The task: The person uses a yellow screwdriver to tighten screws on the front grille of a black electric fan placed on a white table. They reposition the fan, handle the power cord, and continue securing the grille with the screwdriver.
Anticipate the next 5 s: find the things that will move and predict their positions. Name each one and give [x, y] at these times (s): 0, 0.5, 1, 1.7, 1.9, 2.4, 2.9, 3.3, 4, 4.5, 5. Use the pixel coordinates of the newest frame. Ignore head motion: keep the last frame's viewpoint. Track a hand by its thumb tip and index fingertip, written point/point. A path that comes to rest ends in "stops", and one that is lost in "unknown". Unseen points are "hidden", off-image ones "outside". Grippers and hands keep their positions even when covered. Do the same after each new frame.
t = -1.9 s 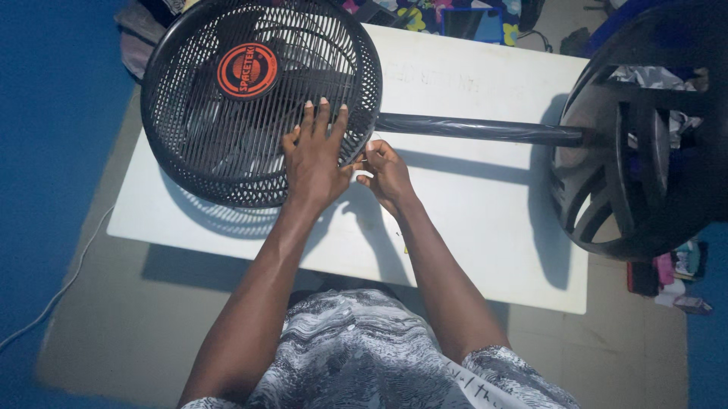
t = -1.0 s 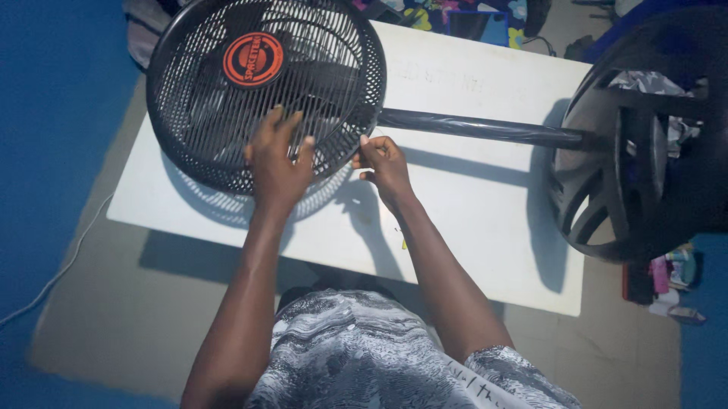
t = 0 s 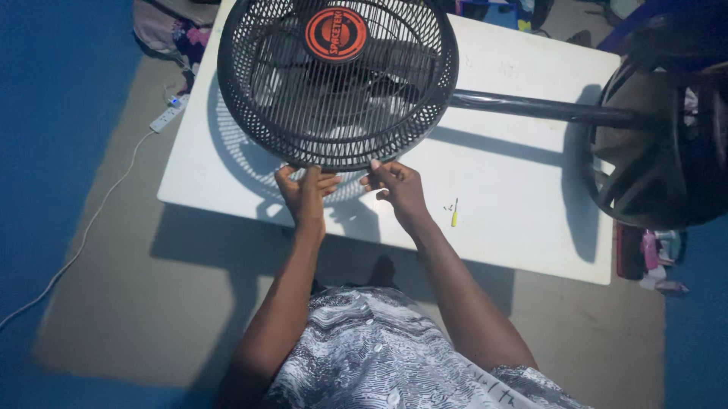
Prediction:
black pedestal fan: [466, 99] [464, 94] [470, 88] [477, 72] [477, 71] [474, 76] [471, 100] [460, 97] stops
left hand: [314, 168]/[300, 167] [323, 164]/[302, 160] [276, 131]/[275, 135] [262, 89]/[268, 93] [263, 87]/[268, 88] [256, 91]/[261, 93] [243, 98]/[246, 98] [239, 109]/[230, 103] [404, 124]/[407, 116] [446, 134]/[448, 127] [444, 114]/[432, 121]
right hand: [376, 164]/[372, 176] [366, 161]/[365, 173] [358, 160]/[357, 171] [361, 140]/[357, 154] [360, 140]/[356, 153] [381, 150]/[372, 153] [450, 123]/[437, 134] [444, 132]/[434, 142] [480, 148]/[468, 154] [503, 139]/[492, 144] [520, 113]/[508, 123]

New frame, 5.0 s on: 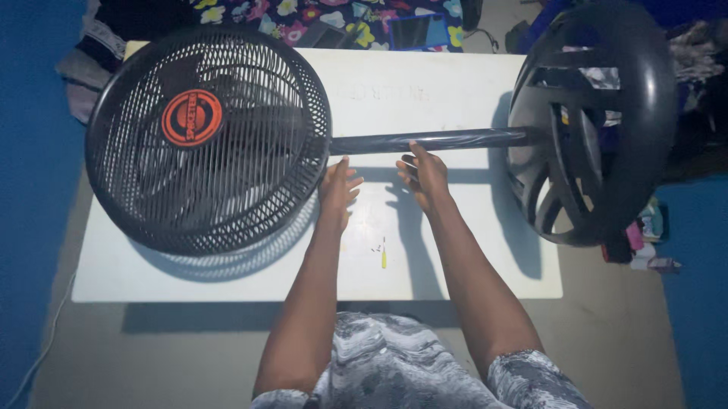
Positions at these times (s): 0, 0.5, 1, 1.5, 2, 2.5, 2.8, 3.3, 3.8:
black pedestal fan: [345, 145] [351, 142] [354, 137] [384, 148] [379, 138] [368, 120] [369, 112] [357, 92] [323, 78]
left hand: [344, 160]/[343, 164] [339, 147]/[339, 147] [347, 140]/[348, 141] [388, 160]/[390, 173] [425, 158]/[420, 147] [372, 106]/[369, 87] [370, 106]/[368, 96] [360, 84]/[356, 82] [343, 81]/[344, 64]
right hand: [414, 143]/[412, 152] [406, 135]/[404, 143] [410, 134]/[410, 140] [442, 145]/[440, 152] [437, 133]/[437, 138] [429, 112]/[430, 119] [419, 101]/[430, 106] [415, 78]/[436, 78] [386, 41]/[403, 37]

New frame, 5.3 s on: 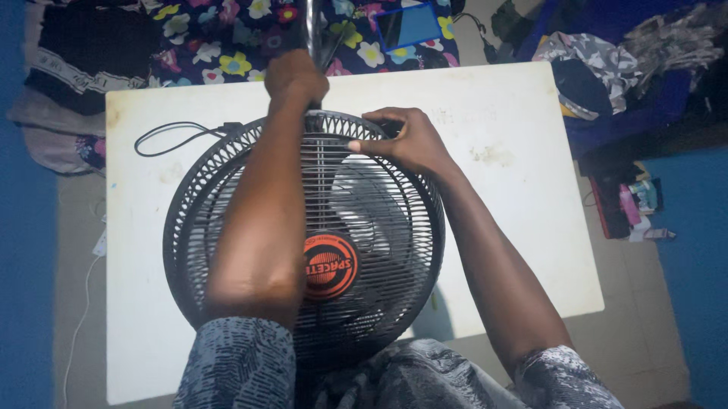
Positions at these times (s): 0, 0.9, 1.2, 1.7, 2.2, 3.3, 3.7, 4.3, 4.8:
black pedestal fan: [318, 159] [293, 136] [283, 130] [248, 140] [252, 164] [295, 184] [307, 182] [302, 173] [302, 169]
left hand: [318, 80]/[307, 73] [248, 65]/[231, 65] [238, 73]/[220, 83] [229, 112]/[218, 138] [234, 148]/[230, 161] [274, 170]/[262, 192] [287, 169]/[274, 188] [294, 167]/[277, 182] [280, 172]/[257, 188]
right hand: [354, 150]/[365, 123] [324, 103]/[322, 65] [318, 89]/[328, 63] [306, 101]/[321, 64] [333, 129]/[349, 93] [321, 195]/[331, 133] [335, 190]/[345, 129] [327, 182]/[339, 128] [328, 181]/[340, 132]

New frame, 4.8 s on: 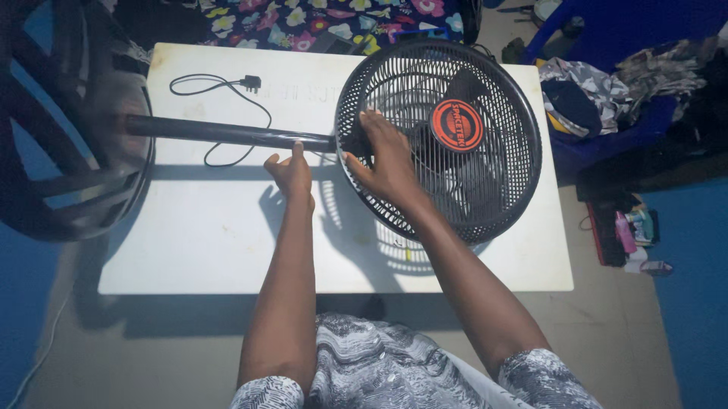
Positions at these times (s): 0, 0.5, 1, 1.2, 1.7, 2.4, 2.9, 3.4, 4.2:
black pedestal fan: [323, 143] [344, 158] [339, 160] [338, 160] [340, 159] [348, 159] [354, 158] [353, 161] [348, 157]
left hand: [300, 144]/[276, 157] [269, 147]/[254, 160] [257, 144]/[252, 154] [254, 141]/[249, 149] [256, 138]/[252, 149] [256, 131]/[258, 142] [262, 136]/[266, 147] stops
right hand: [347, 157]/[366, 113] [317, 183]/[320, 181] [315, 168]/[330, 170] [328, 158]/[330, 169] [339, 149]/[336, 154] [340, 149]/[335, 153] [348, 150]/[345, 153] [349, 152]/[343, 156] [348, 148]/[340, 160]

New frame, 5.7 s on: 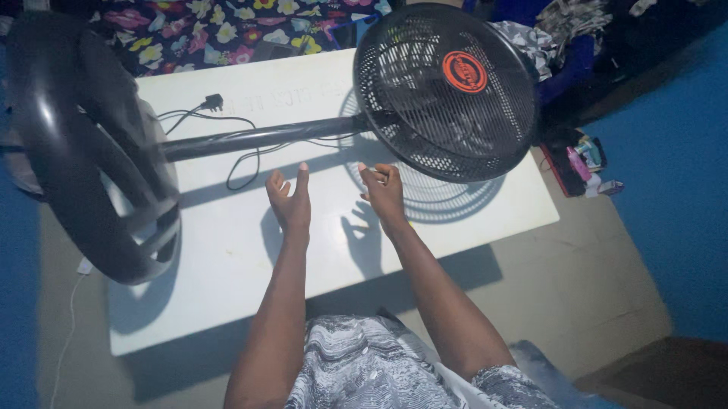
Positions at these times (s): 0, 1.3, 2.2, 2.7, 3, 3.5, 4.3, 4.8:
black power cord with plug: [245, 127] [245, 127] [245, 127] [243, 116] [242, 107] [268, 158] [281, 210] [273, 203]
left hand: [305, 167]/[278, 172] [305, 207]/[291, 199] [231, 167]/[222, 160] [229, 159]/[222, 150] [229, 161]/[223, 152] [256, 191]/[250, 186] [268, 216]/[262, 216] [252, 210]/[243, 215]
right hand: [361, 168]/[376, 167] [353, 194]/[363, 187] [260, 161]/[267, 160] [247, 155]/[245, 147] [253, 159]/[245, 136] [271, 190]/[278, 191] [343, 206]/[337, 218] [307, 215]/[306, 211]

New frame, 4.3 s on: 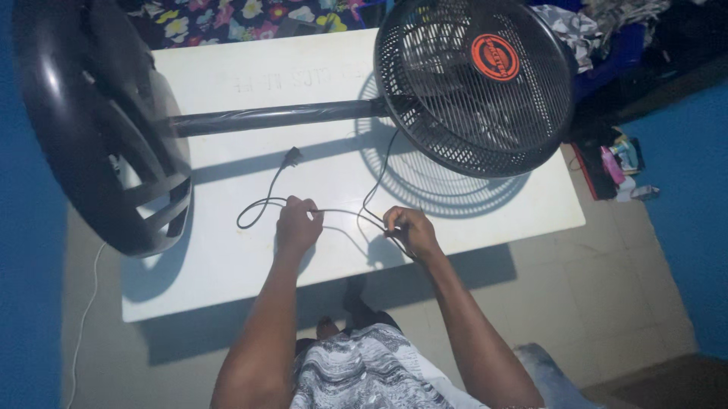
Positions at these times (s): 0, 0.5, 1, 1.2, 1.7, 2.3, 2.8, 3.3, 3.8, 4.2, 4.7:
black power cord with plug: [336, 211] [331, 204] [337, 161] [338, 150] [339, 147] [333, 162] [339, 173] [311, 179] [299, 186] [292, 207] [292, 207]
left hand: [321, 215]/[315, 215] [312, 210]/[303, 215] [320, 165]/[310, 163] [306, 140]/[291, 142] [298, 125]/[277, 142] [281, 165]/[256, 130] [285, 212]/[251, 203] [296, 246]/[286, 240] [291, 242]/[263, 220] [292, 241]/[265, 210] [317, 249]/[305, 216]
right hand: [400, 217]/[393, 228] [363, 221]/[361, 216] [354, 194]/[350, 191] [371, 177]/[360, 181] [391, 172]/[375, 175] [360, 190]/[350, 199] [366, 207]/[362, 216] [313, 216]/[319, 213] [295, 226]/[315, 198] [296, 229]/[315, 200] [342, 242]/[354, 231]

